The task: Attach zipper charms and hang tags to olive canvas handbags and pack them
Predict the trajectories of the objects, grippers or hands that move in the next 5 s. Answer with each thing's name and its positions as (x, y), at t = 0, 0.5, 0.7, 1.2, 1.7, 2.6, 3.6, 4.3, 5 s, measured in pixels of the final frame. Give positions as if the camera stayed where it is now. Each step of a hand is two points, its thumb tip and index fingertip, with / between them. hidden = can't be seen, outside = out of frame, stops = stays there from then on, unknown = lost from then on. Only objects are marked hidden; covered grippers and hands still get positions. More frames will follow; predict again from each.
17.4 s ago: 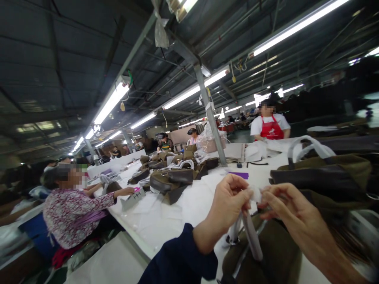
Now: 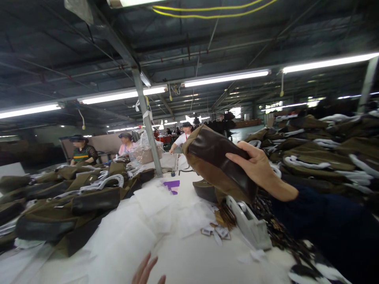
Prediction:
olive canvas handbag with white-wrapped handles: (220, 163) (207, 252) outside outside outside outside outside outside outside
brown and gold zipper charm: hidden hidden hidden hidden hidden (204, 249) (199, 249) (195, 274) (196, 278)
right hand: (229, 156)/(236, 159) (248, 261)/(236, 246) unknown

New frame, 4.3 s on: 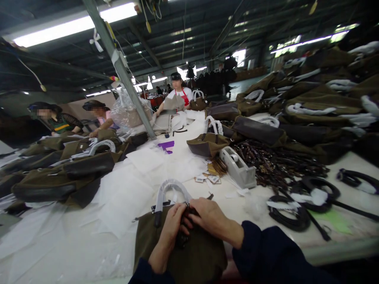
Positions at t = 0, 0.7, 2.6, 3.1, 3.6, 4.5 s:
olive canvas handbag with white-wrapped handles: (179, 246) (178, 231) (167, 227) (170, 230) (172, 232) (183, 250)
left hand: (189, 204)/(189, 210) (193, 210)/(190, 209) (185, 210)/(196, 213) unknown
right hand: (192, 216)/(191, 210) (258, 213)/(267, 218) unknown

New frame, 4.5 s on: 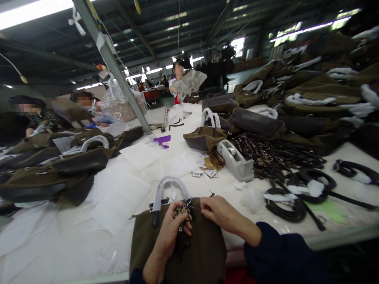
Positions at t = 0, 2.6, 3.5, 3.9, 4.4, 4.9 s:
olive canvas handbag with white-wrapped handles: (179, 246) (164, 229) (179, 249) stops
brown and gold zipper charm: (182, 213) (186, 215) (183, 207) (185, 207) stops
left hand: (187, 211)/(184, 207) (186, 201)/(183, 207) (185, 203)/(184, 204) stops

